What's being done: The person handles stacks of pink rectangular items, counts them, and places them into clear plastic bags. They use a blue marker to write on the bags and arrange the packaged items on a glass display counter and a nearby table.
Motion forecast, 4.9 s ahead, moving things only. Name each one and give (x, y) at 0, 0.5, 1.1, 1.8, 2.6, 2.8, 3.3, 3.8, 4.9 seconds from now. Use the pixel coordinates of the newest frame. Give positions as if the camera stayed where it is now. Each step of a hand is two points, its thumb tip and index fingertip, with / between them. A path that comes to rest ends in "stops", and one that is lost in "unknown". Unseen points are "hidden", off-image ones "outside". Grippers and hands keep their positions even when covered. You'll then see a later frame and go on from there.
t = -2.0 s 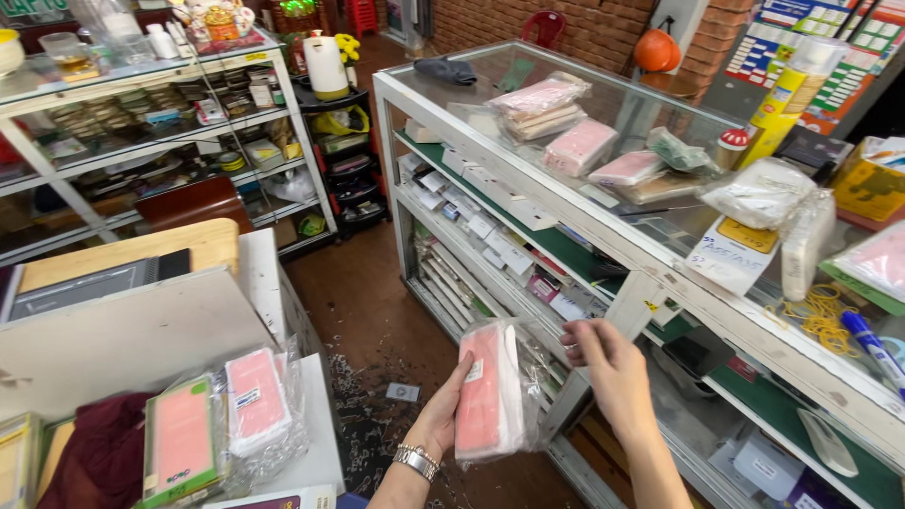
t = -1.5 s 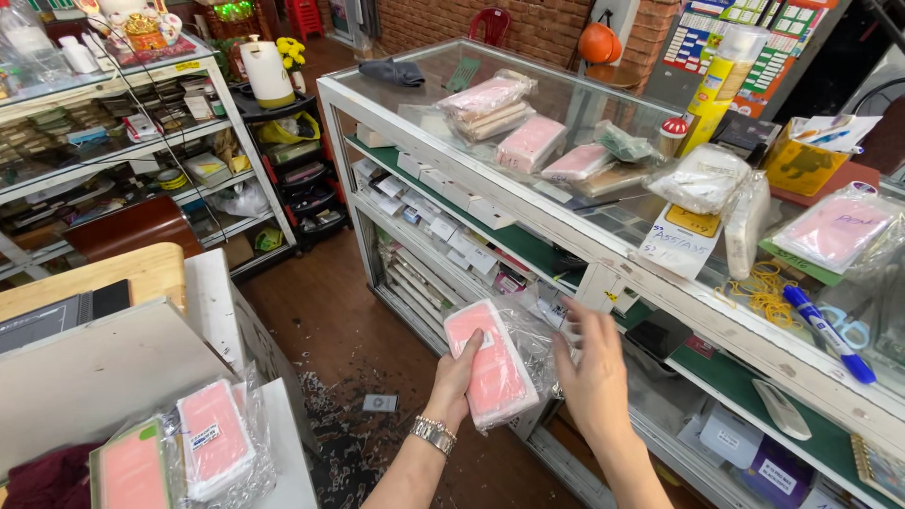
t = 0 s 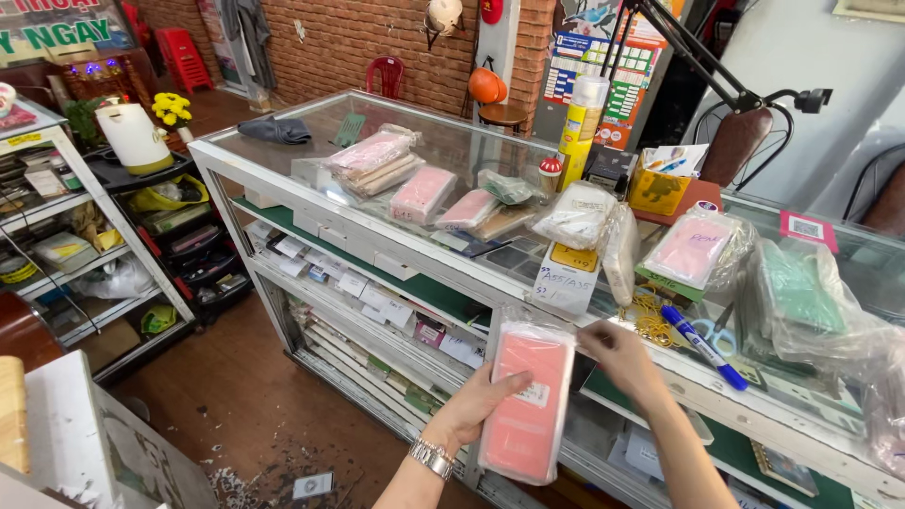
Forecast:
plastic bag of pink phone cases: (526, 400) (557, 385) (634, 434) outside outside hidden hidden hidden hidden
yellow rubber band: (577, 334) (597, 365) hidden hidden hidden hidden hidden hidden hidden
left hand: (528, 377)/(532, 361) (534, 350)/(554, 346) (642, 417)/(621, 380) outside (654, 323)/(667, 322) (553, 328)/(564, 326) (377, 363)/(391, 358) (203, 480)/(219, 465) outside
right hand: (586, 338)/(584, 334) (658, 339)/(634, 343) (646, 436)/(632, 425) outside (694, 324)/(692, 315) (581, 328)/(577, 321) (398, 358)/(395, 355) (244, 446)/(240, 444) outside

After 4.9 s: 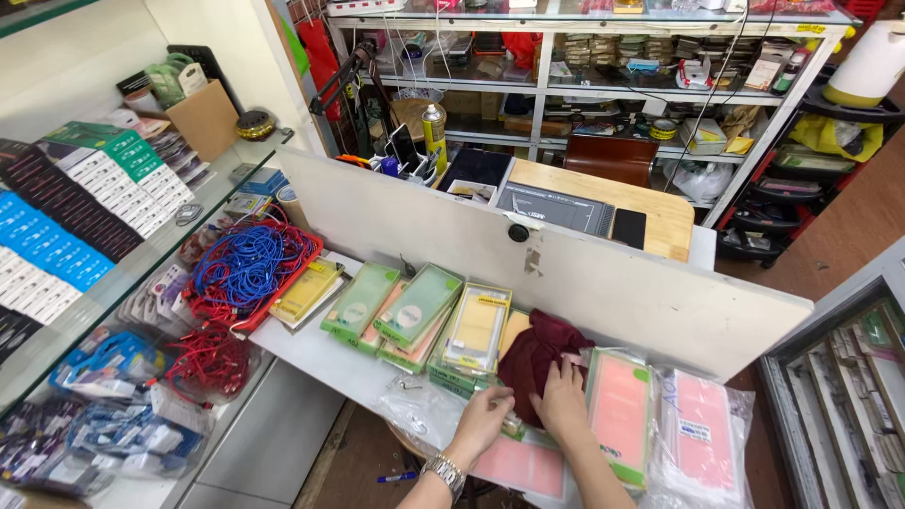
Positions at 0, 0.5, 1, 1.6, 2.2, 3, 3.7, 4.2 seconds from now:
maroon cloth: (539, 361) (527, 367) (494, 413) (247, 323) (208, 257) stops
light green phone case in green box: (362, 300) (362, 300) (362, 300) (362, 300) (352, 284) (384, 316) (368, 295) (331, 290)
left hand: (511, 398)/(511, 391) (529, 340)/(535, 334) (496, 344)/(513, 352) (295, 321)/(272, 302) (338, 301)/(321, 277) (378, 299)/(383, 317) (359, 281)/(372, 292) (315, 275)/(337, 282)
right hand: (536, 398)/(557, 365) (563, 339)/(562, 341) (522, 382)/(532, 347) (313, 338)/(330, 307) (363, 340)/(369, 314) (361, 343)/(382, 329) (386, 309)/(403, 306) (409, 289)/(420, 282)

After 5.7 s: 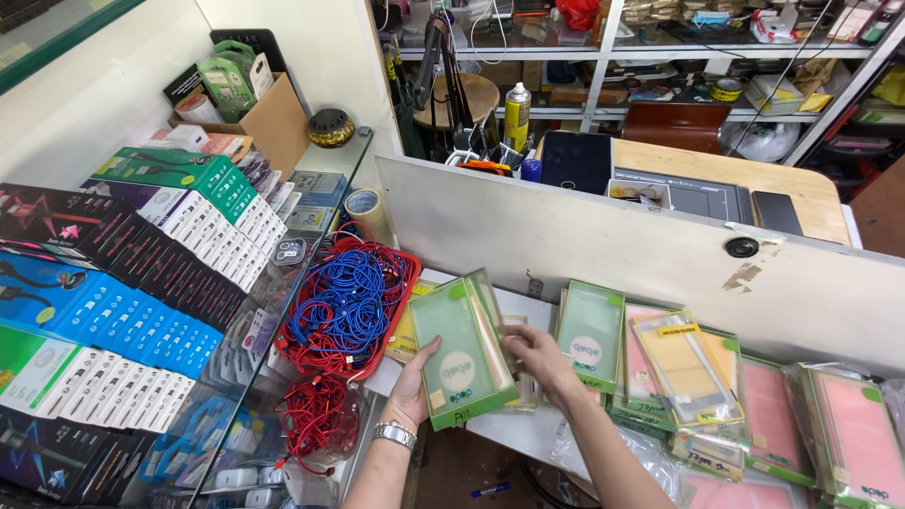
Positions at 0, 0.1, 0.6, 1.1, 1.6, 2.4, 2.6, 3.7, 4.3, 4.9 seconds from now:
light green phone case in green box: (457, 353) (453, 354) (438, 349) (446, 351) (548, 311) (514, 386) (514, 386) (511, 353) (518, 368) hidden
pink phone case in green box: hidden hidden hidden hidden (474, 345) (481, 339) (507, 332) (590, 335) (586, 333) hidden
bright green phone case in clear box: (488, 314) (504, 317) (532, 301) (506, 362) (510, 402) hidden hidden hidden hidden hidden
left hand: (434, 339)/(454, 337) (431, 338)/(451, 336) (422, 337)/(440, 333) (425, 335)/(447, 333) (447, 322)/(467, 321) (460, 320)/(467, 319) (488, 315)/(498, 317) (481, 341)/(483, 341) (652, 351)/(652, 347) outside
right hand: (509, 340)/(505, 332) (533, 332)/(528, 322) (579, 318)/(568, 312) (525, 351)/(536, 335) (576, 322)/(565, 321) (513, 377)/(511, 328) (540, 375)/(541, 328) (614, 359)/(627, 332) (684, 361)/(694, 347) outside

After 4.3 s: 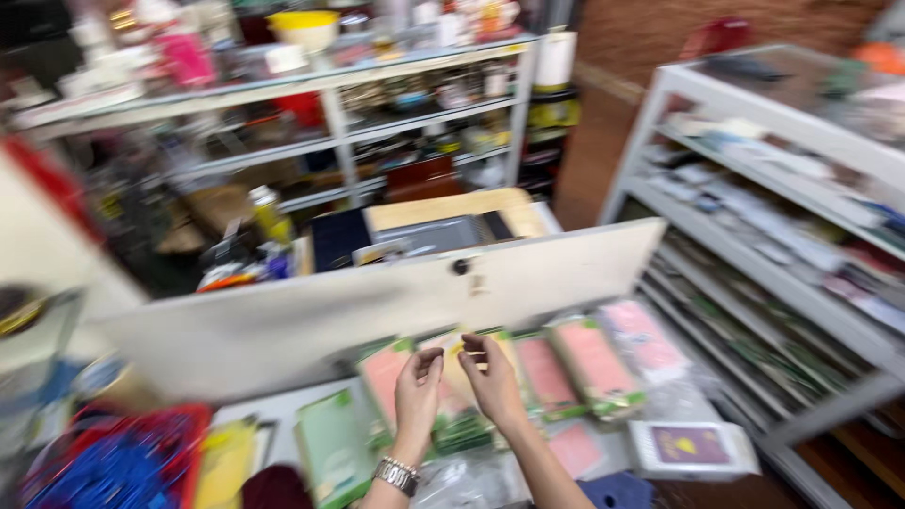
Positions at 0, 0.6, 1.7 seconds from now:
left hand: (439, 362)/(442, 357) (819, 403)/(818, 400) outside
right hand: (464, 356)/(469, 339) (840, 420)/(835, 403) outside

